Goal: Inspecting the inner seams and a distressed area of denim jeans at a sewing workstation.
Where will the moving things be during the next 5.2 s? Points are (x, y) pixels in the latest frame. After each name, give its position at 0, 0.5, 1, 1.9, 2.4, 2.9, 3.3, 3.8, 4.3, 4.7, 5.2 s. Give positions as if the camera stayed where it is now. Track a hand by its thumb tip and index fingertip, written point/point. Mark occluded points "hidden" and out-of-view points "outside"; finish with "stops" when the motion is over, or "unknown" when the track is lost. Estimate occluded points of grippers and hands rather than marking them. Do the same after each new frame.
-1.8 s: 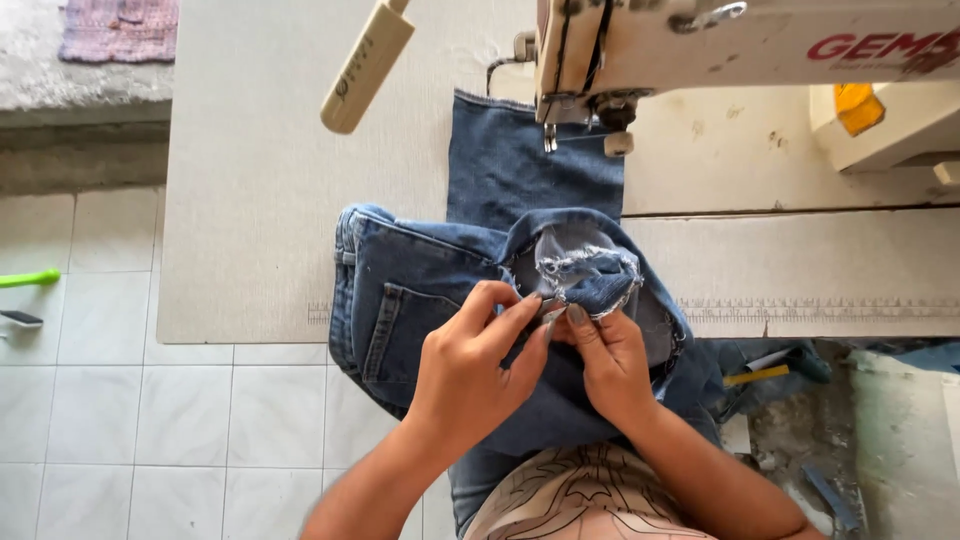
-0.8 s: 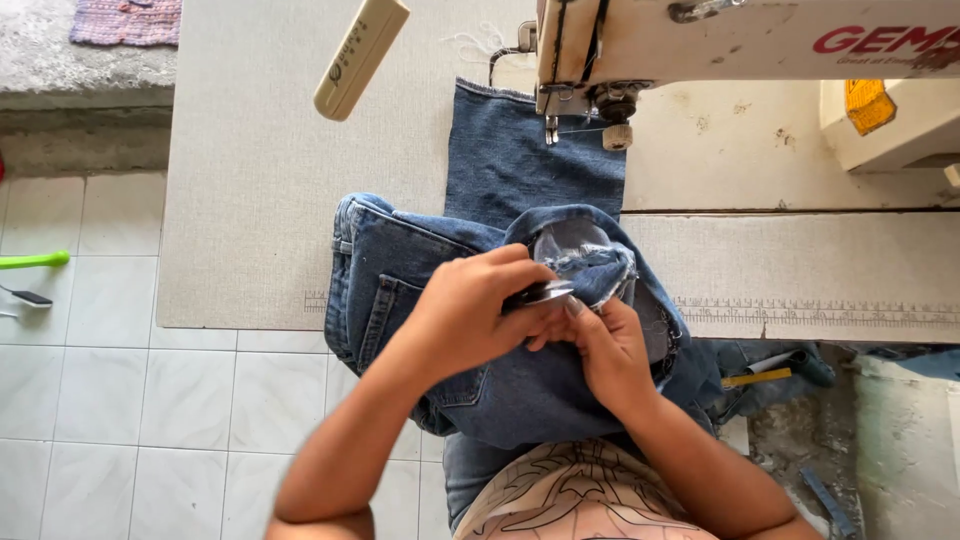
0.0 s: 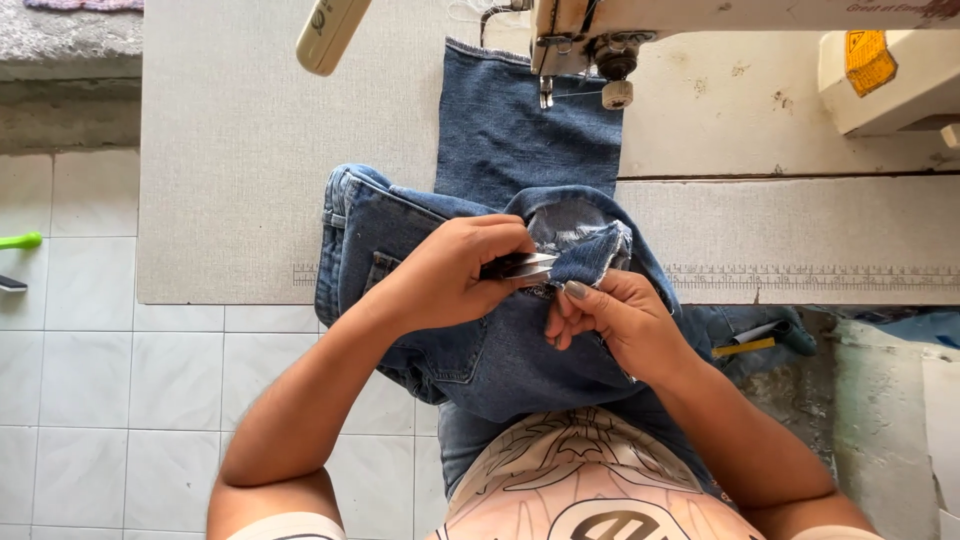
blue denim jeans: (502, 322) (507, 317) (505, 309) (522, 308) (500, 295) (530, 317) (527, 307) (553, 310) (495, 229) (493, 226) (484, 221)
black thread snips: (516, 266) (588, 221) (560, 201) (530, 234) (494, 213) (500, 242) (511, 242) (530, 207) (544, 242) (544, 239) (543, 226)
left hand: (539, 270)/(520, 271) (595, 243)/(599, 192) (588, 210)/(591, 191) (538, 233)/(553, 213) (524, 214)/(527, 183) (534, 222)/(527, 202) (527, 219)/(541, 210) (552, 223)/(542, 177) (546, 250)/(538, 215) (544, 247)/(537, 215) (548, 223)/(539, 211)
right hand: (571, 283)/(567, 309) (557, 305)/(559, 340) (622, 238)/(604, 240) (603, 209)/(627, 195) (569, 200)/(586, 182) (560, 231)/(564, 206) (571, 230)/(584, 216) (577, 229)/(589, 206) (573, 236)/(596, 212) (568, 236)/(595, 215) (569, 239)/(588, 221)

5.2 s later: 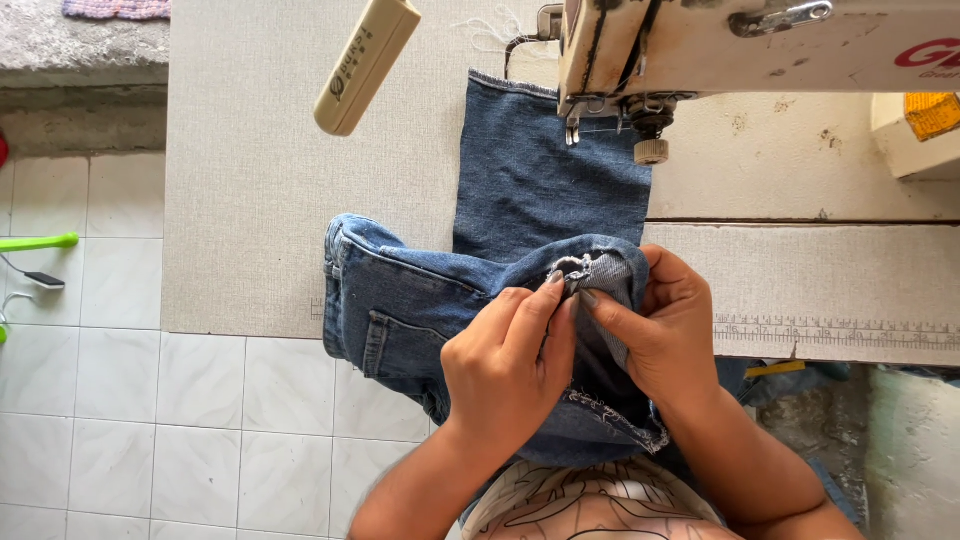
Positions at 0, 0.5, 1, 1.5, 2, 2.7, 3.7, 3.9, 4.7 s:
blue denim jeans: (502, 282) (548, 383) (565, 384) (566, 398) (564, 401) (562, 395) (554, 389) (571, 408) (563, 407)
black thread snips: (564, 300) (536, 298) (575, 292) (570, 302) (574, 299) (565, 284) (527, 287) (565, 303) (553, 310)
left hand: (569, 297)/(560, 283) (575, 307)/(554, 281) (559, 303)/(570, 283) (582, 299)/(574, 290) (581, 293)/(580, 289) (571, 276)/(570, 270) (558, 282)/(544, 247) (572, 302)/(568, 286) (558, 302)/(559, 292)
right hand: (590, 296)/(611, 279) (597, 288)/(610, 262) (595, 294)/(611, 277) (591, 291)/(598, 302) (600, 287)/(616, 306) (585, 274)/(592, 291) (579, 259)/(592, 278) (583, 264)/(595, 284) (580, 275)/(591, 293)

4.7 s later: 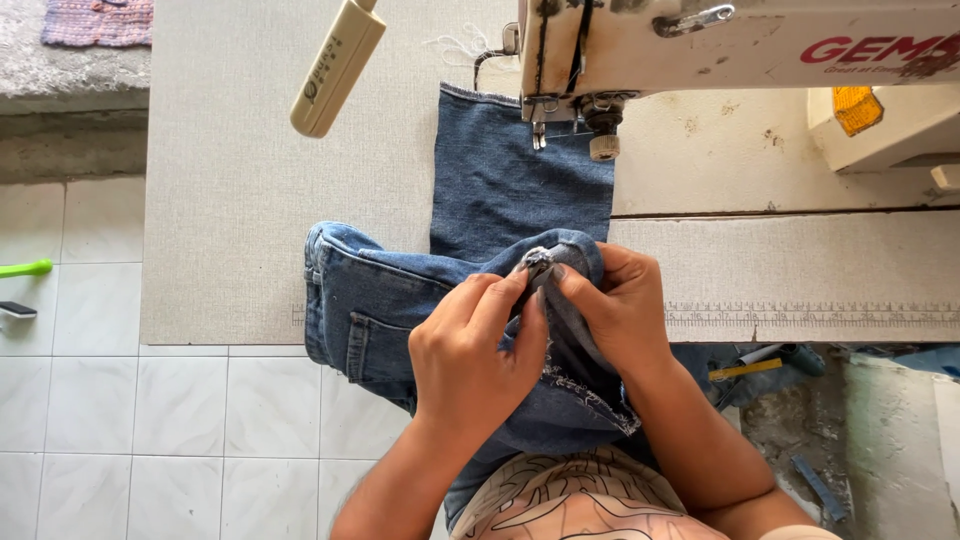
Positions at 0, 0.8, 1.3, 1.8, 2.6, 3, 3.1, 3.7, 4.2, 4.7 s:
blue denim jeans: (540, 393) (538, 388) (526, 379) (510, 359) (427, 332) (421, 331) (413, 330) (429, 322) (435, 306) (446, 342)
black thread snips: (525, 297) (525, 308) (504, 308) (485, 270) (533, 323) (538, 332) (537, 328) (536, 345) (531, 353) (583, 346)
left hand: (529, 289)/(529, 280) (543, 274)/(542, 276) (533, 263)/(528, 268) (503, 248)/(517, 258) (540, 318)/(534, 309) (558, 339)/(546, 306) (553, 338)/(546, 307) (572, 350)/(553, 351) (554, 394)/(549, 322) (596, 365)/(610, 332)
right hand: (552, 270)/(564, 287) (554, 255)/(567, 271) (549, 258)/(559, 267) (585, 234)/(589, 243) (580, 333)/(561, 311) (582, 329)/(568, 312) (584, 324)/(571, 308) (573, 346)/(578, 313) (593, 317)/(594, 284) (581, 358)/(581, 346)

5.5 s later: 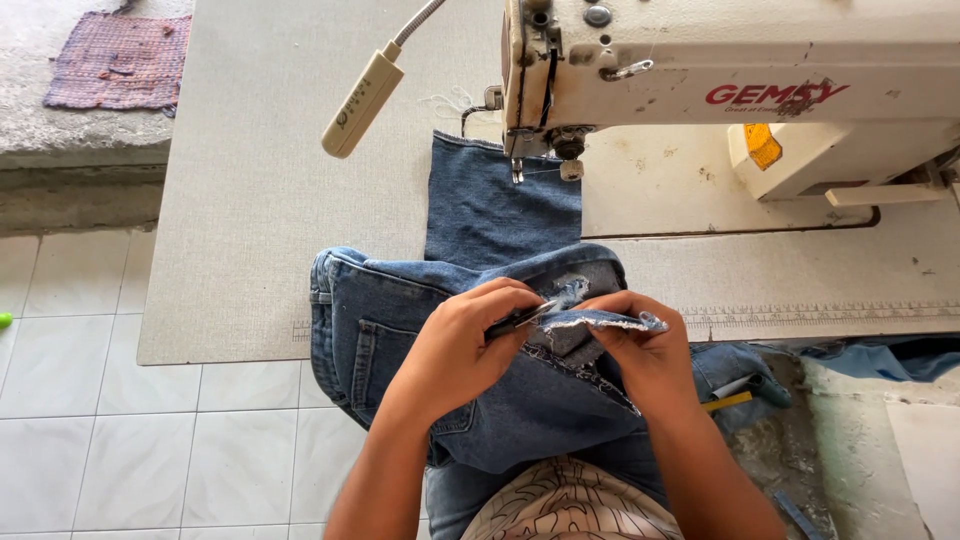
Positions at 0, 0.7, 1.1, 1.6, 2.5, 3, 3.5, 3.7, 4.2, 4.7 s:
blue denim jeans: (502, 382) (503, 379) (532, 395) (535, 382) (507, 390) (480, 325) (481, 328) (478, 331) (476, 326) (507, 383)
black thread snips: (518, 320) (517, 312) (549, 308) (542, 288) (522, 308) (526, 346) (526, 341) (530, 336) (527, 328) (532, 311)
left hand: (527, 326)/(545, 309) (528, 317)/(532, 311) (555, 313)/(545, 321) (545, 296)/(540, 294) (538, 297)/(537, 313) (528, 356)/(525, 335) (528, 349)/(518, 335) (532, 345)/(521, 333) (533, 330)/(526, 329) (522, 321)/(528, 296)
right hand: (583, 318)/(581, 318) (590, 321)/(588, 318) (597, 355)/(598, 328) (583, 309)/(573, 297) (573, 322)/(545, 354) (556, 351)/(541, 347) (553, 352)/(534, 343) (551, 356)/(539, 344) (556, 342)/(539, 344) (543, 327)/(523, 341)

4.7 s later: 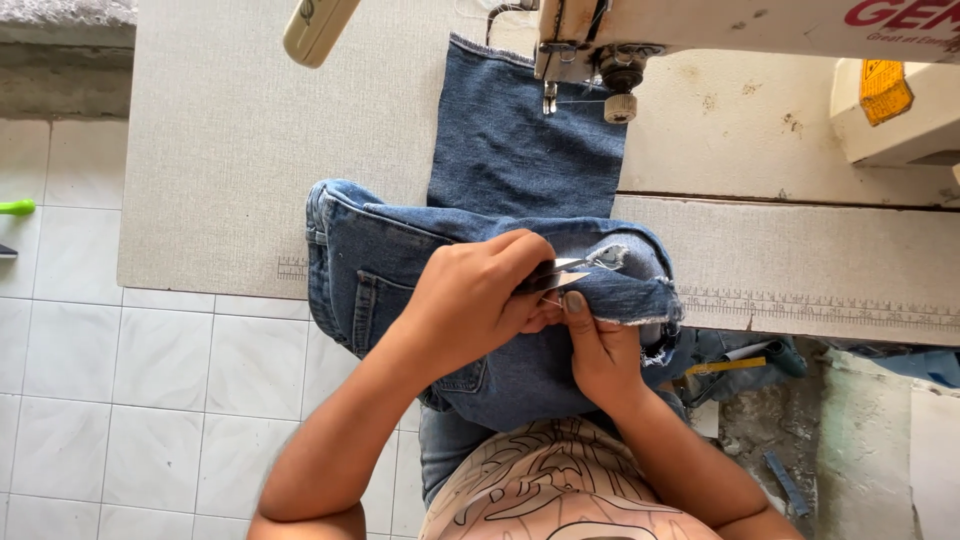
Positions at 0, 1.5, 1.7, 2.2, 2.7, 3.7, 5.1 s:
blue denim jeans: (510, 353) (476, 268) (479, 266) (504, 350) (497, 328) (502, 253) (516, 273)
black thread snips: (549, 278) (536, 293) (544, 283) (546, 263) (529, 224) (622, 308) (579, 332)
left hand: (535, 287)/(546, 259) (535, 299)/(535, 288) (537, 291)/(533, 298) (557, 275)/(555, 261) (525, 239)/(521, 221) (597, 354)/(596, 301) (567, 349)/(560, 342)
right hand: (559, 291)/(534, 303) (568, 288)/(538, 307) (572, 296)/(547, 310) (569, 289)/(540, 305) (583, 308)/(558, 330) (606, 329)/(599, 341) (600, 359)/(600, 350)

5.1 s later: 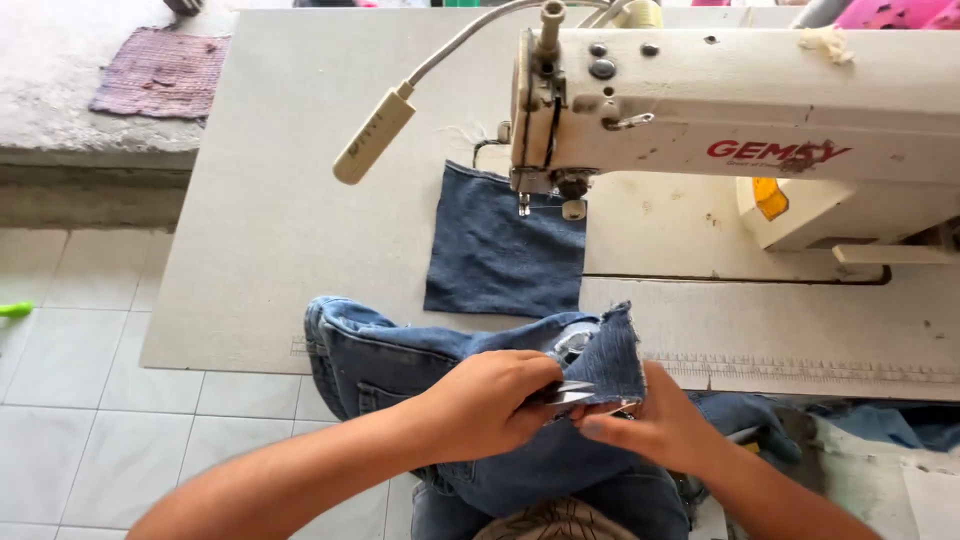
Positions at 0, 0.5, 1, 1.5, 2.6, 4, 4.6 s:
blue denim jeans: (502, 345) (524, 439) (513, 413) (502, 387) (509, 413) (497, 442) (506, 449)
black thread snips: (558, 393) (554, 372) (534, 310) (498, 267) (499, 347) (532, 350) (550, 364)
left hand: (549, 408)/(542, 402) (558, 389)/(534, 399) (580, 325)/(567, 344) (527, 289)/(534, 293) (510, 349)/(516, 332) (553, 387)/(544, 372) (562, 381)/(555, 386)
right hand: (579, 419)/(579, 413) (574, 386)/(564, 419) (588, 318)/(568, 350) (597, 309)/(568, 344) (612, 278)/(607, 313) (568, 372)/(572, 370) (594, 378)/(599, 352)

